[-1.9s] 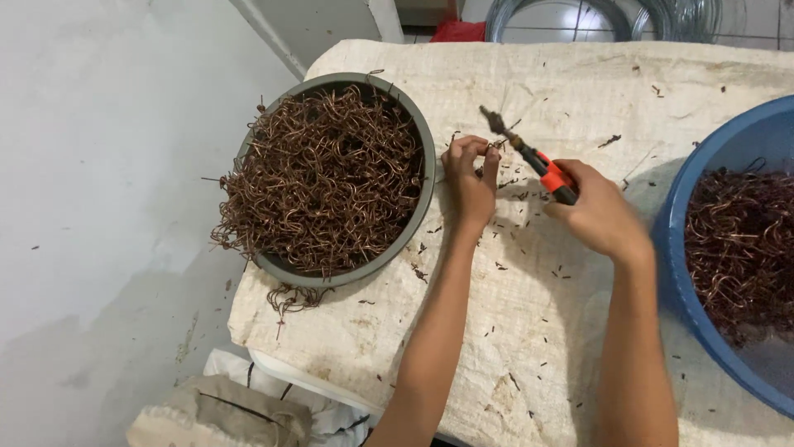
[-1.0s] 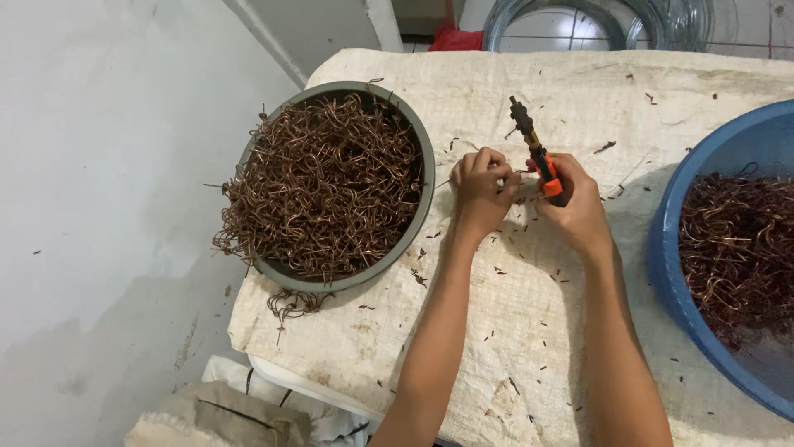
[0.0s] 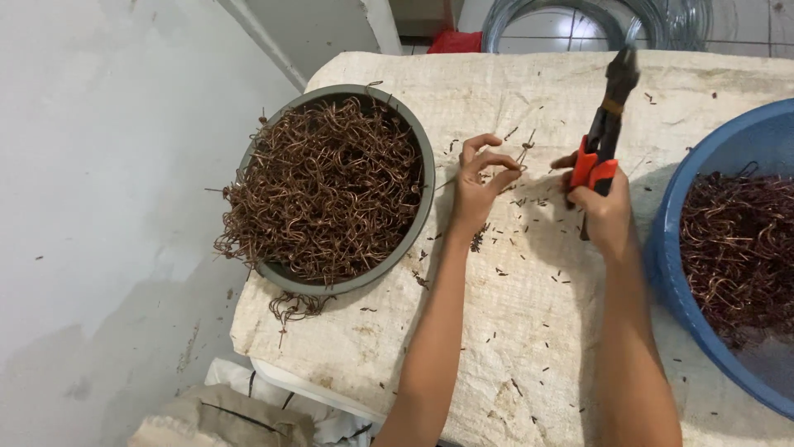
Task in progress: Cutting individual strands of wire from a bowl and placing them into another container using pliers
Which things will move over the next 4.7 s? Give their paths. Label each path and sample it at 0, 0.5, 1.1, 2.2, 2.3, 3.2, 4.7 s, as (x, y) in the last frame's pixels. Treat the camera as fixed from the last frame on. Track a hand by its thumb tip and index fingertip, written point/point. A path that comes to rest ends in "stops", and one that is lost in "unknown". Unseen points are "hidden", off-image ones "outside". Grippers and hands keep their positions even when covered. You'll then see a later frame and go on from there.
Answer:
orange and black cutting pliers: (602, 140) (559, 166) (552, 168) (553, 167) (553, 168) (548, 169) (569, 161)
bent copper wire strand: (525, 151) (500, 150) (492, 146) (492, 147) (492, 147) (485, 141) hidden
left hand: (523, 171)/(518, 169) (498, 162)/(495, 161) (487, 157)/(485, 157) (488, 159)/(489, 160) (488, 160)/(487, 160) (482, 152)/(482, 147) (597, 196)/(613, 161)
right hand: (568, 204)/(561, 167) (565, 201)/(587, 163) (566, 204)/(583, 156) (565, 202)/(584, 157) (564, 205)/(583, 157) (560, 197)/(572, 181) (557, 182)/(607, 156)

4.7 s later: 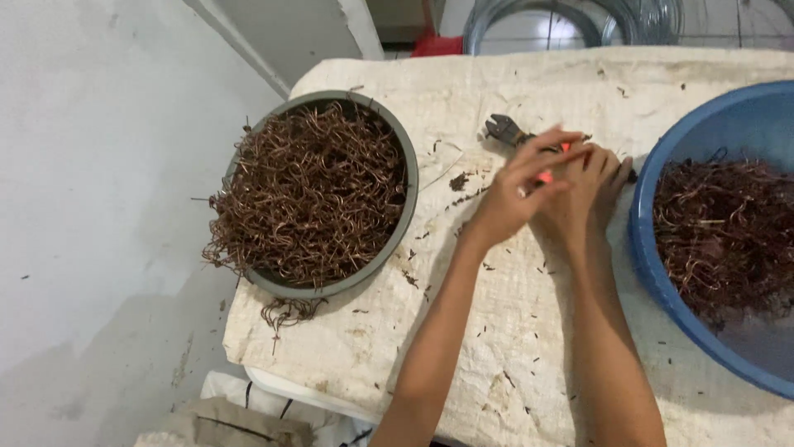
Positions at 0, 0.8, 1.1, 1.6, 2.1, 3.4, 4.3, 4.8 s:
orange and black cutting pliers: (546, 154) (525, 160) (483, 176) (485, 174) (458, 183) (537, 150) stops
bent copper wire strand: hidden hidden hidden hidden hidden (507, 154) (510, 153) (490, 145)
left hand: (569, 184)/(581, 149) (496, 174)/(501, 145) (433, 167)/(446, 151) (392, 196)/(391, 183) (385, 169)/(381, 158) (499, 165)/(504, 157) (502, 165)/(506, 160) (488, 159)/(488, 148)
right hand: (536, 174)/(581, 147) (510, 181)/(554, 141) (480, 209)/(495, 148) (481, 198)/(500, 146) (454, 207)/(470, 154) (531, 172)/(567, 132) (528, 170)/(570, 136) (520, 167)/(565, 138)

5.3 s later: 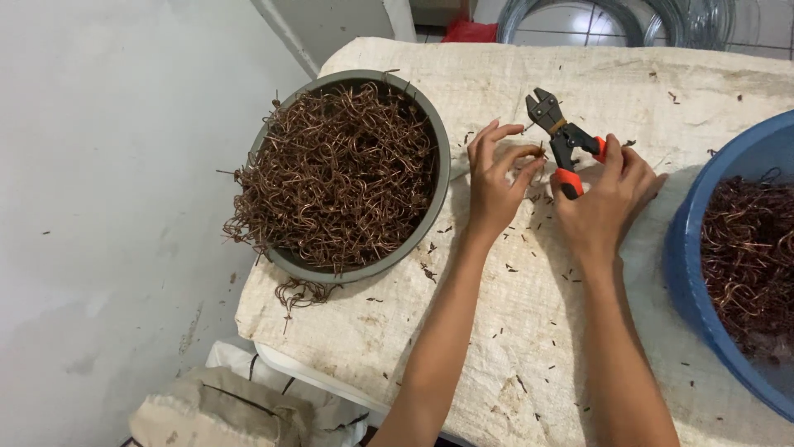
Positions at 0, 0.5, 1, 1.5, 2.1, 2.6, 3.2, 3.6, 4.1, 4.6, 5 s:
orange and black cutting pliers: (573, 150) (578, 143) (595, 127) (607, 127) (624, 141) (587, 153) (583, 153) (633, 146) (616, 143) (575, 156) (582, 149)
bent copper wire strand: (541, 150) (546, 134) (544, 135) (560, 143) (550, 172) (538, 158) (537, 156) (576, 154) (541, 145) (540, 152) (522, 142)
left hand: (541, 161)/(538, 151) (546, 140)/(540, 130) (539, 147)/(539, 138) (556, 156)/(558, 148) (555, 163)/(546, 160) (541, 152)/(533, 151) (535, 153)/(533, 168) (541, 148)/(547, 162) (535, 140)/(533, 150) (533, 154)/(534, 161) (509, 134)/(513, 148)
right hand: (559, 171)/(611, 136) (567, 184)/(599, 128) (580, 175)/(621, 111) (595, 184)/(633, 113) (587, 198)/(588, 141) (579, 216)/(553, 151) (584, 218)/(586, 200) (616, 212)/(594, 170) (575, 208)/(577, 153) (563, 202)/(561, 157) (563, 188)/(568, 168)

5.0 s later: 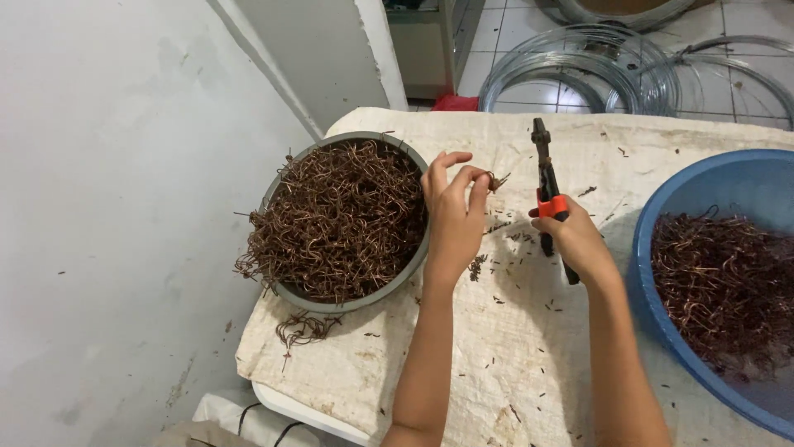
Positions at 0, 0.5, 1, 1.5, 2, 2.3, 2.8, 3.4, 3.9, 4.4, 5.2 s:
orange and black cutting pliers: (550, 194) (551, 199) (533, 216) (536, 214) (540, 209) (538, 210) (538, 213) (540, 212) (531, 223) (530, 223) (505, 231)
bent copper wire strand: (495, 183) (503, 181) (481, 160) (490, 162) (513, 167) (512, 169) (509, 172) (492, 170) (512, 172) hidden hidden
left hand: (484, 176)/(489, 189) (499, 183)/(495, 183) (470, 169)/(469, 168) (489, 170)/(494, 173) (507, 172)/(511, 181) (509, 176)/(513, 184) (504, 175)/(506, 182) (488, 174)/(485, 178) (514, 185)/(508, 184) (513, 192)/(491, 137) (367, 227)/(376, 216)
right hand: (537, 225)/(541, 210) (535, 231)/(537, 215) (527, 258)/(520, 226) (528, 249)/(536, 223) (534, 247)/(539, 205) (532, 247)/(538, 210) (532, 247)/(539, 224) (537, 240)/(544, 229) (541, 252)/(563, 219) (532, 242)/(559, 225) (478, 237)/(493, 213)

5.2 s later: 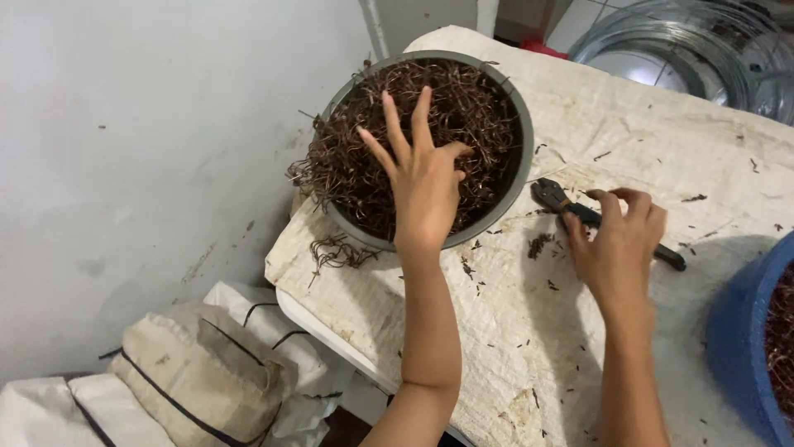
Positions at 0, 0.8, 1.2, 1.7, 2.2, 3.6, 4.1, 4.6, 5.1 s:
orange and black cutting pliers: (588, 216) (587, 234) stops
bent copper wire strand: hidden (497, 169) (526, 180) (611, 217) (636, 206) (691, 249) (666, 252) (679, 256) (683, 252)
left hand: (457, 170)/(473, 159) (462, 164)/(471, 140) (505, 174)/(505, 168) (611, 200)/(614, 198) (629, 204)/(625, 206) (693, 232)/(694, 231) (686, 237)/(674, 225) (685, 242)/(677, 234) (685, 240)/(673, 233)
right hand: (569, 215)/(596, 194) (510, 172)/(508, 167) (550, 190)/(543, 187) (619, 246)/(613, 237) (688, 214)/(640, 200) (703, 237)/(696, 241) (683, 242)/(680, 234) (700, 244)/(686, 243) (701, 242)/(688, 246)

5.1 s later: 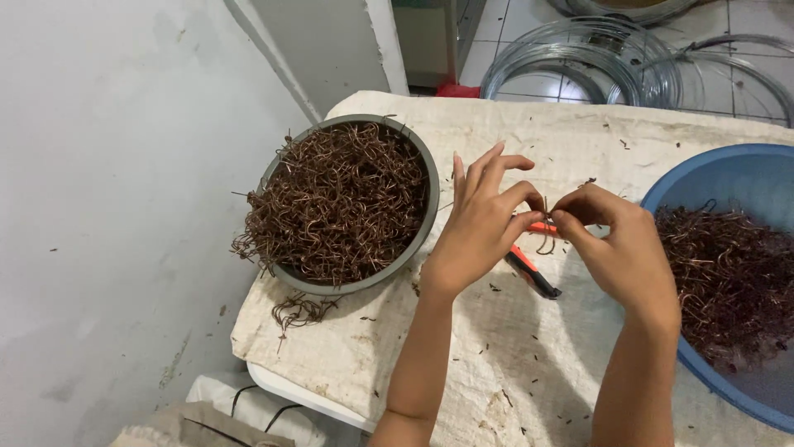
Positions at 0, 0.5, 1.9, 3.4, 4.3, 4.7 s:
bent copper wire strand: (546, 226) (548, 221) (544, 203) (557, 194) (543, 177) (536, 177)
left hand: (542, 216)/(534, 213) (545, 209)/(539, 204) (543, 199)/(539, 196) (552, 211)/(548, 206) (537, 197)/(531, 196) (529, 193)/(528, 196)
right hand: (555, 214)/(550, 220) (565, 214)/(556, 219) (555, 202)/(551, 200) (568, 192)/(572, 186) (519, 264)/(536, 209) (508, 265)/(540, 218)

